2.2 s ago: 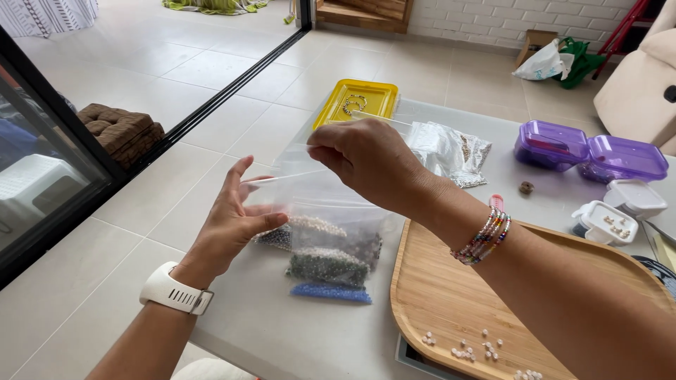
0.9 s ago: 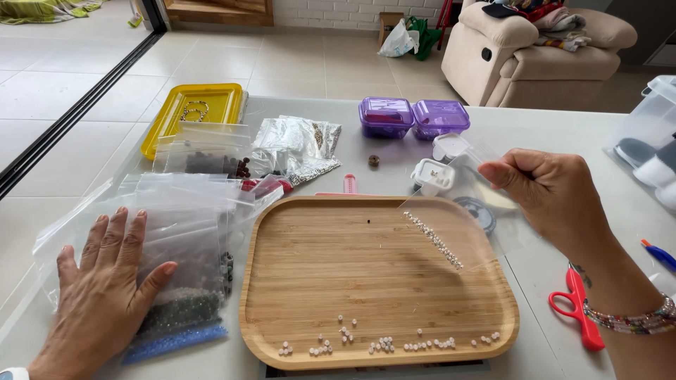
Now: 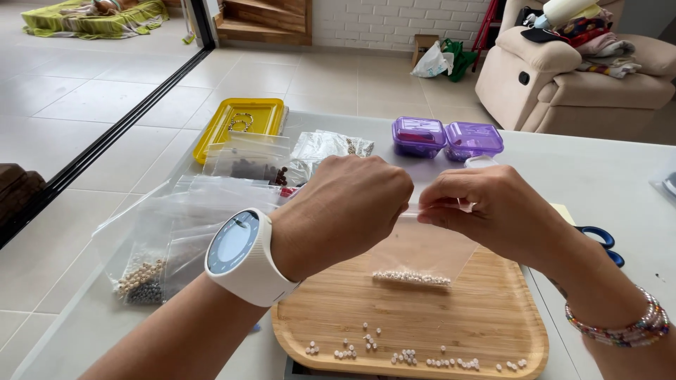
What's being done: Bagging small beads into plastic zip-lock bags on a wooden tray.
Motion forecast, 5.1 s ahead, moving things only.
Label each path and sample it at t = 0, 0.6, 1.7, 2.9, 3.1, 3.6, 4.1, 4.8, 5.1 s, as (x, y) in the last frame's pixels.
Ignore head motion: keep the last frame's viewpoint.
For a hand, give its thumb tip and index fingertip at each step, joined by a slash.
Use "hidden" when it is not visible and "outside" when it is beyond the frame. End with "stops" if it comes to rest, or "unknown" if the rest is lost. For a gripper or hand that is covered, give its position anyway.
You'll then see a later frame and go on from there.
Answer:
clear zip-lock bag for pearl beads: (417, 248) (417, 247) (404, 265) (408, 275) (404, 284) (396, 253) (385, 247) (375, 248) (382, 250)
batch of small pearl beads: (412, 278) (409, 276) (389, 298) (410, 310) (400, 316) (374, 285) (342, 265) (356, 280) (379, 286)
left hand: (384, 198)/(377, 215) (393, 199)/(387, 211) (428, 219)/(401, 234) (421, 220)/(406, 241) (418, 220)/(404, 226) (391, 191)/(383, 191) (347, 196)/(355, 206) (343, 208)/(353, 219) (350, 200)/(359, 215)
right hand: (422, 221)/(423, 212) (449, 216)/(438, 207) (426, 229)/(432, 227) (436, 231)/(439, 231) (442, 233)/(445, 236) (404, 272)/(431, 278) (439, 277)/(426, 272) (429, 309)/(398, 281) (422, 319)/(399, 272)

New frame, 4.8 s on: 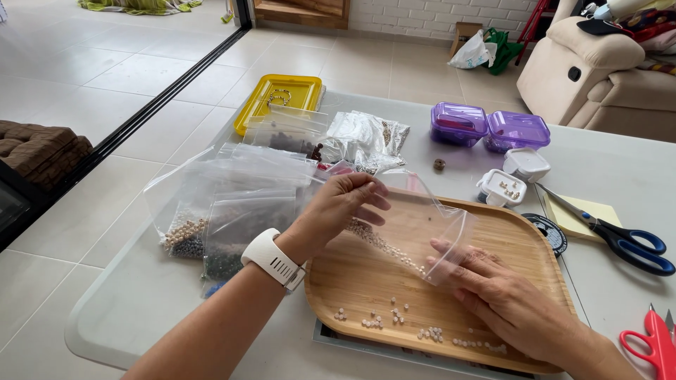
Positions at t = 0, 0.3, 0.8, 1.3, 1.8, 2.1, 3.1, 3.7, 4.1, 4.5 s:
clear zip-lock bag for pearl beads: (407, 227) (416, 230) (423, 219) (422, 220) (404, 228) (395, 230) (402, 230) (380, 218) (304, 306) (303, 286)
batch of small pearl beads: (391, 250) (412, 257) (489, 308) stops
left hand: (377, 185)/(386, 196) (386, 176)/(394, 192) (400, 164)/(404, 185) (405, 170)/(413, 184) (387, 173)/(396, 185) (376, 177)/(384, 184) (368, 223)/(365, 173) (321, 223)/(314, 183) (247, 331)/(252, 306) (278, 347)/(254, 307)
right hand: (458, 292)/(427, 261) (449, 301)/(429, 253) (447, 301)/(430, 252) (435, 307)/(414, 256) (421, 314)/(395, 260) (406, 324)/(383, 274) (412, 308)/(403, 300) (410, 280)/(440, 232) (371, 303)/(367, 304) (353, 347)/(355, 346)

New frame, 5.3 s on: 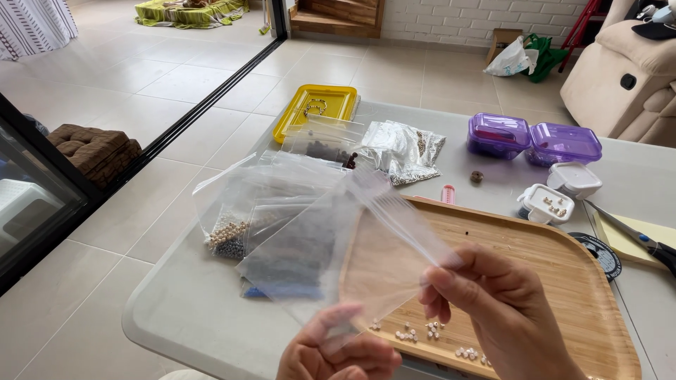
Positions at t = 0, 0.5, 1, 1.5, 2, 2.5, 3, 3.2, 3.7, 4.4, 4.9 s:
clear zip-lock bag for pearl beads: (346, 253) (440, 169) (430, 192) (285, 240) (259, 274) stops
zip-lock bag of green beads: (290, 251) (290, 251) (278, 240) (184, 137) (379, 172) (446, 216) (452, 249) (451, 246) (468, 249) (457, 242) (429, 231)
left hand: (352, 360)/(353, 316) (268, 242)/(249, 214) (273, 222)/(258, 214) (158, 101)/(171, 116) (356, 116)/(357, 118) (421, 219)/(418, 227) (434, 246)/(416, 257) (445, 250)/(425, 258) (480, 273)/(460, 277) (427, 216)/(415, 228) (419, 194)/(407, 199)
right hand: (440, 278)/(433, 289) (509, 197)/(503, 214) (505, 203)/(496, 218) (327, 219)/(334, 235) (487, 145)/(447, 150) (485, 216)/(475, 215) (480, 245)/(470, 229) (489, 243)/(497, 223) (464, 247)/(466, 280) (480, 267)/(502, 294) (464, 224)/(499, 232)

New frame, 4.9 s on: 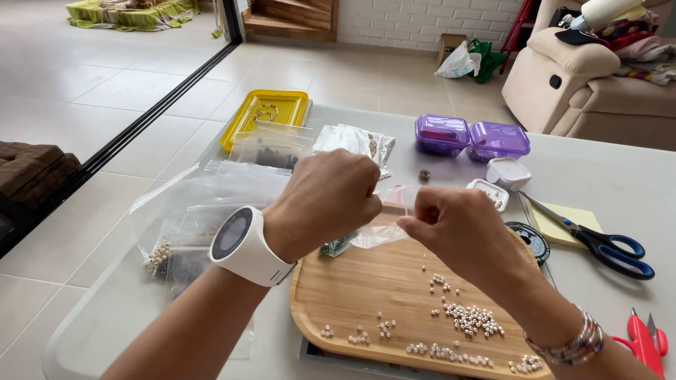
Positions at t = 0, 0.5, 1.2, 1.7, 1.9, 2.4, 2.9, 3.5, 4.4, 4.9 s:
zip-lock bag of green beads: (370, 227) (363, 232) (388, 266) stops
left hand: (359, 191)/(347, 197) (377, 191)/(348, 209) (306, 214)/(288, 208) (301, 219)/(290, 173) (291, 215)/(288, 172) (292, 214)/(285, 175) (292, 215)/(285, 175) (293, 216)/(285, 176) (400, 225)/(394, 185) (361, 214)/(362, 192)
right hand: (404, 217)/(433, 222) (405, 208)/(376, 210) (416, 230)/(415, 233) (412, 229)/(411, 235) (416, 228)/(416, 233) (442, 205)/(443, 213) (484, 179)/(483, 187) (540, 179)/(537, 184) (557, 272)/(532, 228) (581, 224)/(575, 219)

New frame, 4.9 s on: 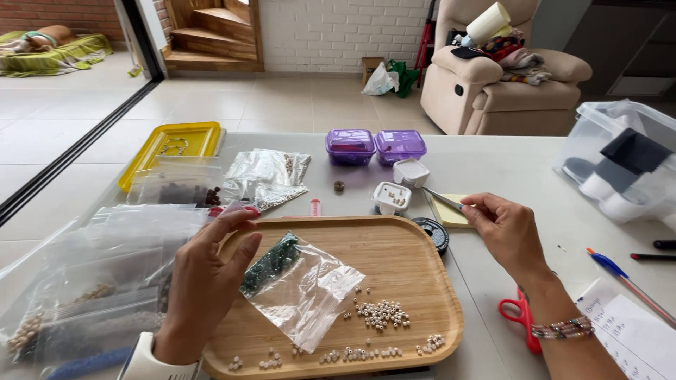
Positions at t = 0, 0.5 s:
left hand: (257, 236)/(256, 215) (267, 238)/(269, 226)
right hand: (466, 211)/(462, 207) (447, 216)/(445, 214)

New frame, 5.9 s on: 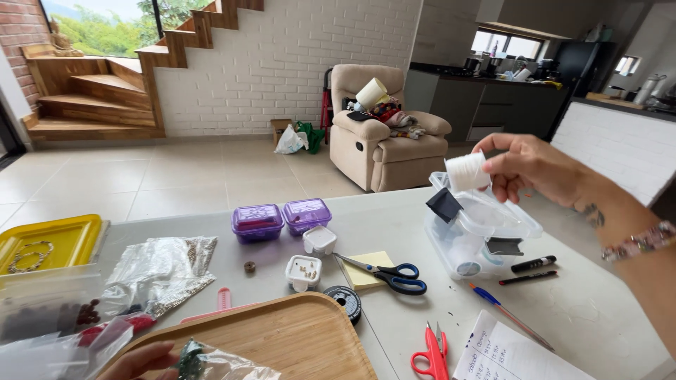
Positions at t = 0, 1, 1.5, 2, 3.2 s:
white thread spool: (467, 172) (324, 333) outside (315, 337) (316, 337)
left hand: (183, 373)/(179, 336) (233, 361)/(232, 375) (260, 366)/(244, 379) (265, 374)/(254, 379) (247, 360)/(243, 366)
right hand: (482, 173)/(471, 168) (333, 350)/(312, 309) (318, 379)/(285, 355) (334, 350)/(293, 316) (446, 222)/(453, 192)

